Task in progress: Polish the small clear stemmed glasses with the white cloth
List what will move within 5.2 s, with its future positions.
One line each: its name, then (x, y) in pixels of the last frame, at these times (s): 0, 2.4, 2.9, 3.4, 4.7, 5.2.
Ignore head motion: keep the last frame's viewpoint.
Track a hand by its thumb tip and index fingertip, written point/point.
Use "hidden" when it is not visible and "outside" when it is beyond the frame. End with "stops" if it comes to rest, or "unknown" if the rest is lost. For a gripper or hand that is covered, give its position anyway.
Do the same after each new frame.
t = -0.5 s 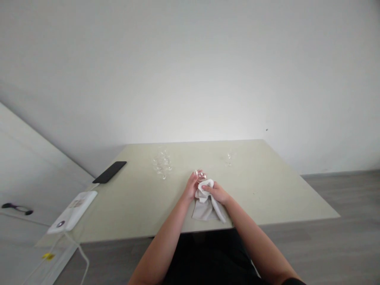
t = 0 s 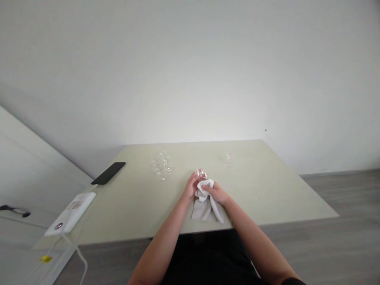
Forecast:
white cloth: (206, 203) hidden (209, 200) (212, 195) hidden hidden
small clear stemmed glass: (201, 176) (230, 163) (231, 166) stops
left hand: (199, 176)/(202, 171) (238, 167)/(229, 160) (217, 174)/(214, 171) (210, 178)/(209, 172) (163, 171)/(140, 172) (162, 171)/(152, 171)

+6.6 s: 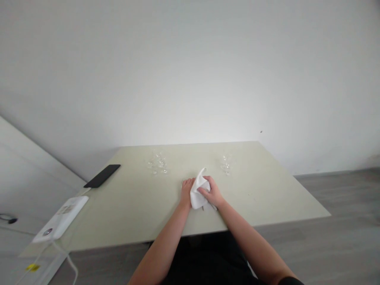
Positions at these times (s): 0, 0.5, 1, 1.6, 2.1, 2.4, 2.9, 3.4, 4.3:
white cloth: (199, 192) (200, 191) (204, 192) (198, 188) (199, 190) (206, 193) (202, 191) (195, 187) (205, 197)
left hand: (198, 186)/(198, 184) (199, 185)/(199, 182) (199, 185)/(200, 181) (200, 187)/(199, 185) (200, 187)/(200, 183) (198, 183)/(201, 177) (198, 183)/(198, 180) (199, 186)/(198, 181) (196, 188)/(200, 184)
right hand: (199, 189)/(201, 181) (201, 185)/(203, 181) (205, 181)/(204, 182) (201, 187)/(202, 180) (201, 187)/(202, 179) (206, 179)/(205, 180) (202, 184)/(203, 180) (200, 191)/(197, 183) (201, 190)/(200, 192)

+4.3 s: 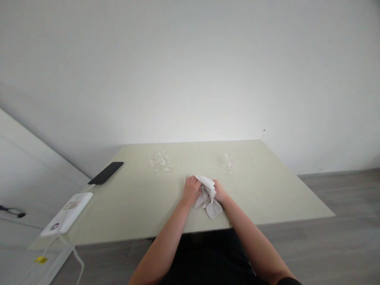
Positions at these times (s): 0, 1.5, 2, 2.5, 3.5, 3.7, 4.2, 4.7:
white cloth: (208, 195) (213, 184) (206, 200) (204, 198) (206, 199) (205, 199) (206, 197) (209, 199)
small clear stemmed glass: (198, 188) (195, 179) (199, 176) stops
left hand: (198, 185)/(203, 182) (201, 180)/(193, 172) (202, 179)/(204, 177) (200, 177)/(199, 173) (197, 176)/(199, 171) (198, 176)/(198, 171) (199, 177)/(200, 173) (196, 177)/(202, 173)
right hand: (204, 187)/(202, 189) (214, 176)/(209, 176) (202, 188)/(201, 189) (203, 188)/(203, 189) (203, 189)/(200, 189) (203, 189)/(200, 188) (202, 188)/(200, 189) (204, 187)/(202, 186)

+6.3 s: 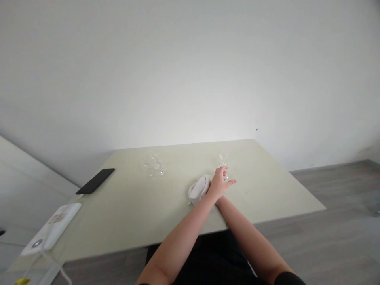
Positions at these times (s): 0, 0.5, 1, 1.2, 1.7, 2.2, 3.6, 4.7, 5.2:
white cloth: hidden hidden hidden (202, 190) (202, 188) (202, 184) (204, 191) (204, 189) (204, 183)
small clear stemmed glass: (160, 169) (160, 169) (160, 169) (160, 169) (162, 169) (191, 185) (191, 186) (195, 182) (192, 184)

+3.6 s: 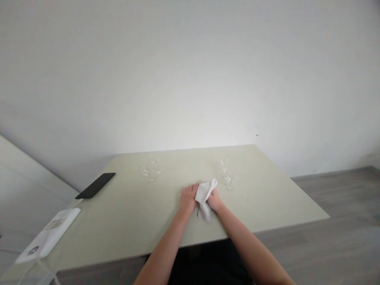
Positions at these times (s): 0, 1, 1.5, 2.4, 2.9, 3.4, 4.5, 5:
white cloth: (205, 196) (205, 195) (205, 188) (206, 197) (205, 195) (201, 196) (203, 201) (200, 197)
small clear stemmed glass: (191, 192) (196, 187) (193, 189) (195, 191) (192, 189) (191, 191) (195, 193) (194, 171)
left hand: (197, 193)/(199, 187) (198, 186)/(202, 182) (193, 191)/(196, 185) (198, 190)/(200, 186) (197, 190)/(199, 186) (192, 193)/(195, 189) (196, 197)/(198, 191) (199, 174)/(196, 168)
right hand: (202, 191)/(201, 190) (205, 186)/(201, 185) (203, 188)/(202, 185) (202, 192)/(203, 190) (201, 194)/(200, 191) (199, 194)/(198, 192) (198, 198)/(200, 199) (199, 191)/(200, 193)

